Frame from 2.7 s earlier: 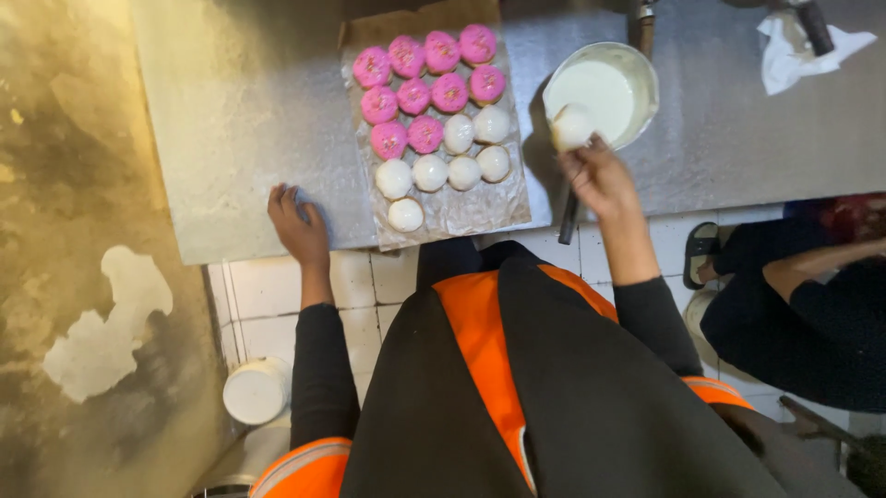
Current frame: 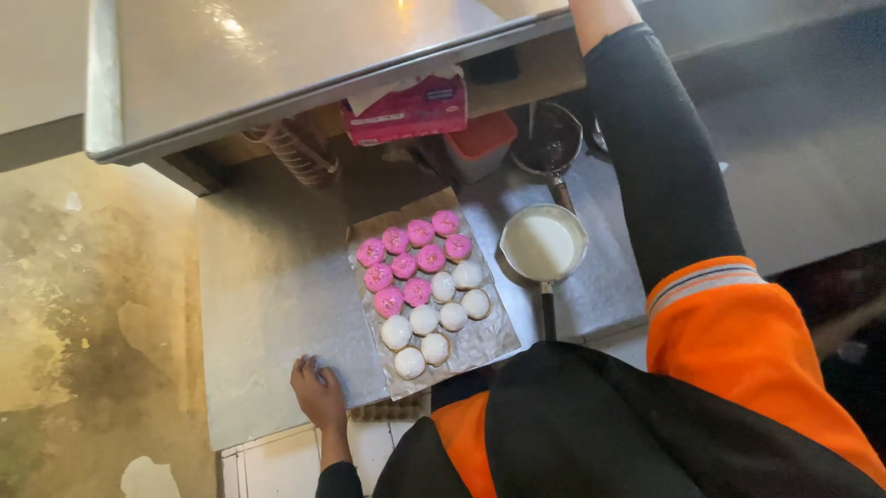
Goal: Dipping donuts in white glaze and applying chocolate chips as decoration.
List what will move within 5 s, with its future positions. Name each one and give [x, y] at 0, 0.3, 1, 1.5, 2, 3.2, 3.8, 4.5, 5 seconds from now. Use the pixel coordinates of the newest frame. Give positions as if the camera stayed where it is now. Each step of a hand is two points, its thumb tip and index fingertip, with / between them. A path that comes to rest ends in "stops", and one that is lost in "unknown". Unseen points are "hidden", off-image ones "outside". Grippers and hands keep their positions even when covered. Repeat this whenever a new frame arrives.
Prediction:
small white-glazed donut: hidden hidden [530, 248] [554, 208] [542, 243] [536, 246] [472, 337] [459, 328] [465, 347]
left hand: [322, 369]/[315, 358] [321, 371]/[315, 360] [322, 367]/[316, 356] [322, 368]/[318, 357] [321, 368]/[316, 357] [321, 368]/[317, 357] [325, 369]/[320, 357] [324, 371]/[319, 360] [375, 377]/[337, 358]

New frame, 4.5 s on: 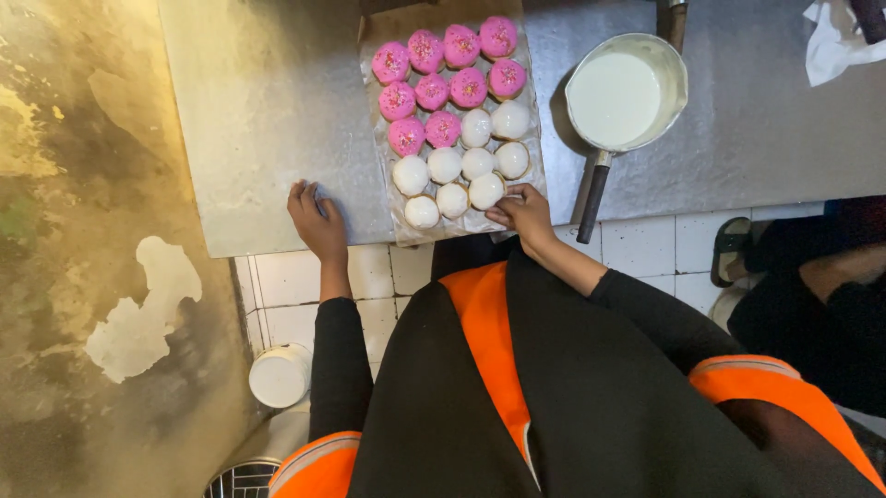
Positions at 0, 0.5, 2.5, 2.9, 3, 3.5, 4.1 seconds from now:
small white-glazed donut: hidden hidden hidden hidden outside [514, 202] [545, 216]
left hand: [320, 199]/[314, 185] [376, 217]/[333, 190] [429, 204]/[326, 186] [490, 205]/[357, 102] [511, 221]/[383, 88] [537, 221]/[447, 70] [499, 213]/[425, 71]
right hand: [501, 198]/[505, 193] [507, 222]/[508, 199] unknown

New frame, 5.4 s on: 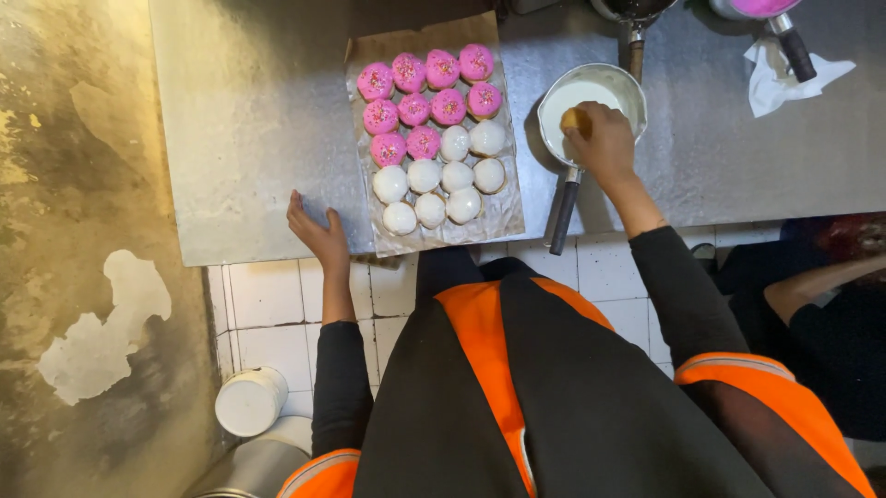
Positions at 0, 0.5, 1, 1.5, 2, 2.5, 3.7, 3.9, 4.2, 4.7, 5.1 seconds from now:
small white-glazed donut: [576, 122] [636, 73] [655, 84] [657, 86] [835, 7] [653, 92] [544, 203] [543, 202] [541, 201] [541, 187] [541, 187]
left hand: [329, 211]/[295, 190] [330, 210]/[303, 190] [331, 212]/[307, 192] [330, 207]/[299, 187] [344, 120]/[313, 87] [351, 116]/[325, 84] [445, 38]/[439, 35] [441, 39]/[439, 37] [440, 36]/[440, 37] [438, 25]/outside [366, 78]/[342, 34]
right hand: [570, 127]/[582, 107] [624, 93]/[644, 86] [638, 103]/[646, 101] [641, 106]/[651, 99] [829, 30]/[839, 35] [648, 102]/[655, 97] [537, 221]/[545, 214] [538, 220]/[542, 211] [539, 220]/[541, 209] [534, 222]/[537, 206] [553, 224]/[560, 200]

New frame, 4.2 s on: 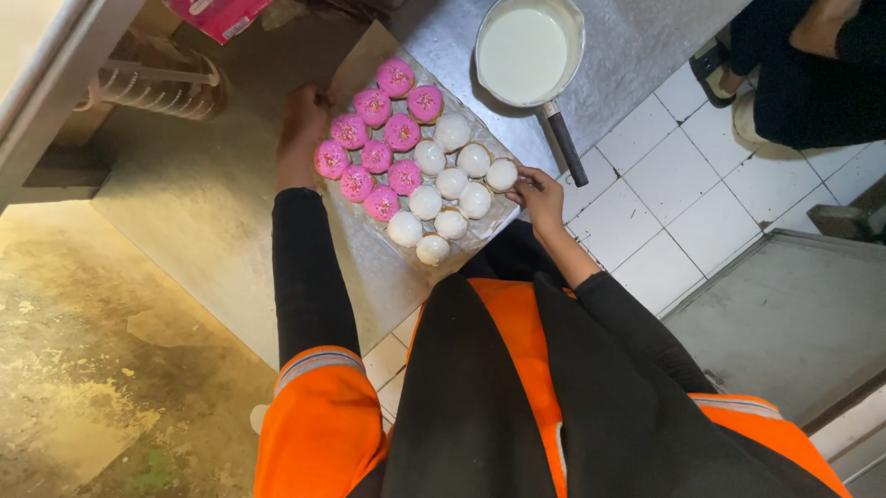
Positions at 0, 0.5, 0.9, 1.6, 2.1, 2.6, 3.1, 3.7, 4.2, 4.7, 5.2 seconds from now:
small white-glazed donut: [501, 174] [494, 155] stops
white tissue: outside outside outside outside [746, 5] outside outside stops
clear plastic container of chocolate chips: hidden hidden outside outside outside outside outside outside outside [658, 10] outside
left hand: [329, 98]/[330, 97] [318, 97]/[294, 69] [294, 192]/[252, 179] [559, 69]/[538, 50] [715, 21]/[717, 8] outside outside outside outside outside outside
right hand: [517, 181]/[513, 170] [516, 185]/[509, 169] [528, 182]/[519, 156] outside [740, 12]/[707, 9] outside outside outside outside outside outside

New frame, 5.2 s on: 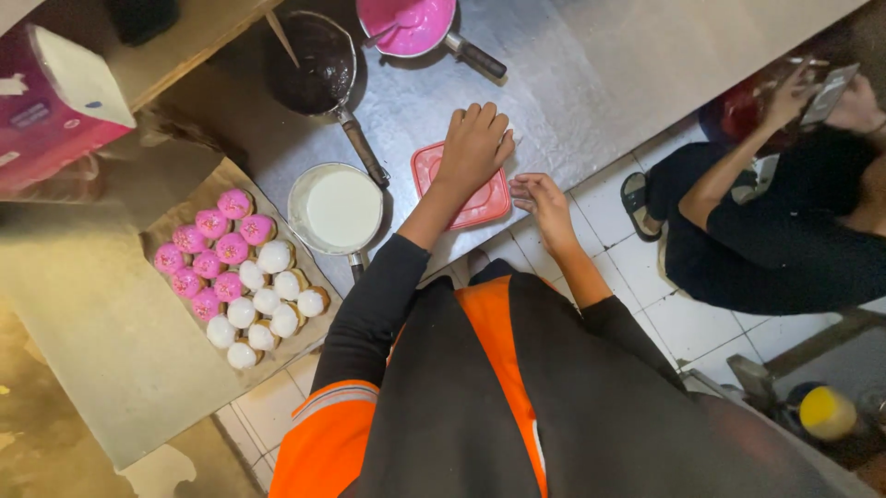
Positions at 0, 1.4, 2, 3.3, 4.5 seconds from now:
white tissue: [515, 134] [515, 134] [515, 134] hidden [487, 135]
clear plastic container of chocolate chips: [464, 191] [451, 175] [445, 177] [457, 184] [430, 179]
red square lid: [461, 184] [447, 166] [441, 167] [455, 109] [446, 91]
left hand: [511, 138]/[502, 132] [493, 206]/[489, 180] [489, 201]/[486, 177] [424, 104]/[426, 102] [477, 157]/[521, 73]
right hand: [533, 184]/[520, 179] [469, 197]/[470, 167] [464, 198]/[463, 174] [482, 154]/[477, 123] [488, 152]/[483, 136]

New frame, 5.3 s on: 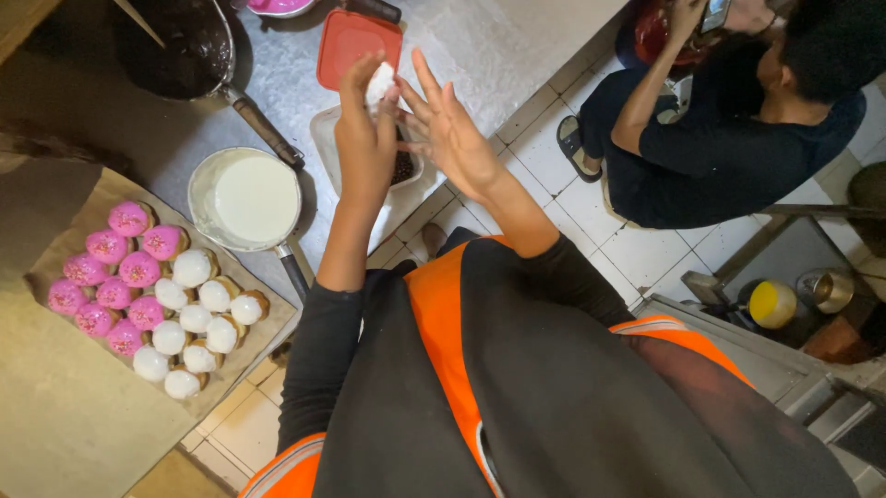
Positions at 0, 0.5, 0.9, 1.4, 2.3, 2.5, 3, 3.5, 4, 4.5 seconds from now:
white tissue: [381, 86] [443, 128] [457, 139] [477, 163] [430, 164] [427, 192] [483, 41] outside stops
clear plastic container of chocolate chips: [363, 149] [363, 149] [363, 149] [363, 149] [363, 149] [363, 149] [363, 149] [363, 149] [332, 151] [315, 162]
left hand: [391, 92]/[371, 56] [433, 153]/[442, 116] [451, 165]/[457, 131] [463, 186]/[472, 149] [433, 187]/[421, 136] [443, 196]/[412, 127] [297, 202]/[295, 197] [229, 322]/[226, 322] [146, 383]/[139, 385] [143, 427]/[135, 425]
right hand: [456, 82]/[413, 57] [477, 74]/[442, 39] [499, 63]/[455, 35] [491, 62]/[432, 48] [442, 162]/[431, 149] [439, 191]/[425, 184] [487, 55]/[475, 27] [410, 139]/[383, 128] [392, 130]/[387, 125] [378, 113]/[384, 112]

